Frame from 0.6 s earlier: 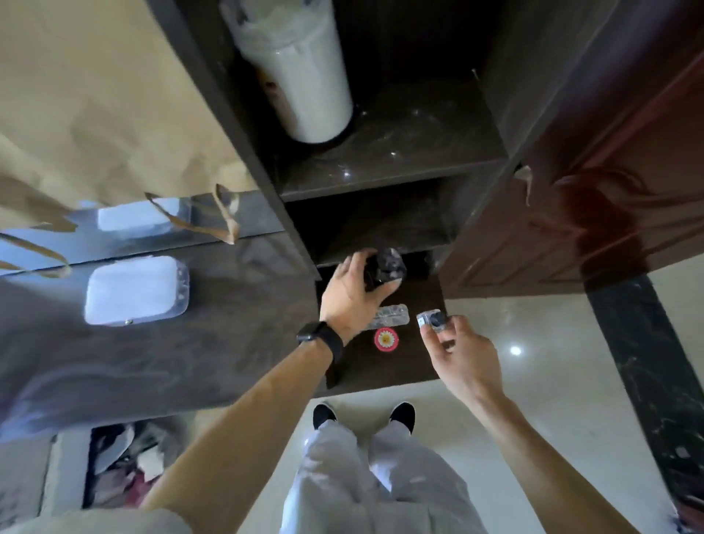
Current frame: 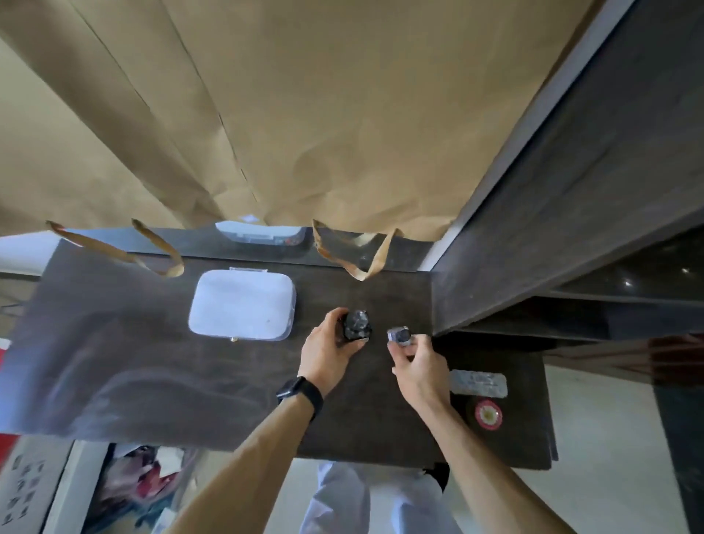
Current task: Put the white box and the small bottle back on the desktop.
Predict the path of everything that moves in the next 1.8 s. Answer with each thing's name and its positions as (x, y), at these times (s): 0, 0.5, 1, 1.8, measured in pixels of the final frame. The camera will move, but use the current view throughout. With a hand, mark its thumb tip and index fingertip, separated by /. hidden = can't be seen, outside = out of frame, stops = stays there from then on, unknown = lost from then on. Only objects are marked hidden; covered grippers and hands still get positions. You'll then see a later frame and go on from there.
large dark glass bottle: (354, 326) (379, 295) (383, 289) (384, 290)
small square glass bottle: (399, 336) (405, 293) (412, 285) (414, 288)
left hand: (366, 341)/(348, 315) (380, 313)/(365, 289) (380, 303)/(368, 283) (370, 371)/(362, 333)
right hand: (390, 341)/(403, 346) (397, 299)/(416, 295) (407, 290)/(417, 290) (404, 369)/(407, 345)

